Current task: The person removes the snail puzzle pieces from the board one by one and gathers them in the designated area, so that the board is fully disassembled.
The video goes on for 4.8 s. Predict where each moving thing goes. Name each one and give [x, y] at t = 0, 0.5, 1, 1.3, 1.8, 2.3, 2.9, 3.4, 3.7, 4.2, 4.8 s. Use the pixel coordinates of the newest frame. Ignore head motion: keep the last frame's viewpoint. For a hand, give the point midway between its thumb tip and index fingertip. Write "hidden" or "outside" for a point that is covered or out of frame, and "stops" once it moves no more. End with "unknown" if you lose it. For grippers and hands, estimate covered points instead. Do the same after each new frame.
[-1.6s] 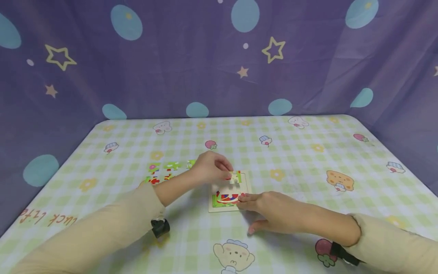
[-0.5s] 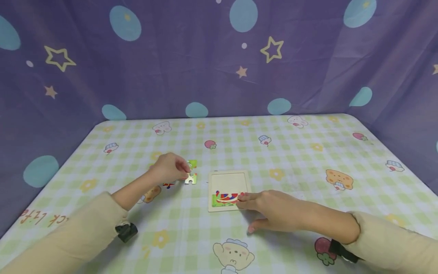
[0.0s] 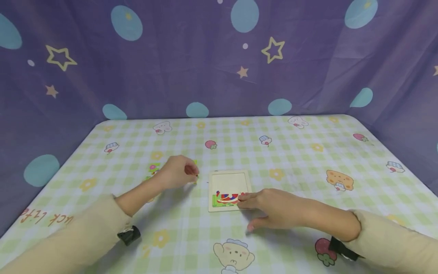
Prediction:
green corner puzzle piece with snail tail: [218, 199] [219, 199] [219, 199] [218, 199] [218, 200] [217, 199] [177, 197] [145, 197] stops
left hand: [192, 177] [214, 200] [215, 200] [214, 199] [212, 195] [209, 192] [172, 189] [140, 191] [140, 191] [143, 176] [194, 172]

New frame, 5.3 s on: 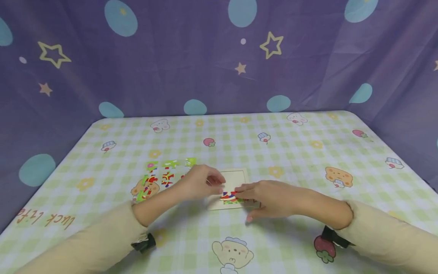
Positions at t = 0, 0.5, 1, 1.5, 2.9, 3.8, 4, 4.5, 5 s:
red and blue snail shell puzzle piece: [229, 198] [230, 198] [232, 199] [231, 199] [198, 190] [165, 198] stops
left hand: [218, 188] [219, 197] [222, 198] [222, 196] [188, 187] [159, 187] [172, 184] [214, 190] [229, 201]
right hand: [235, 208] [238, 207] [238, 209] [238, 210] [238, 207] [237, 207] [238, 207] [239, 204] [240, 193]

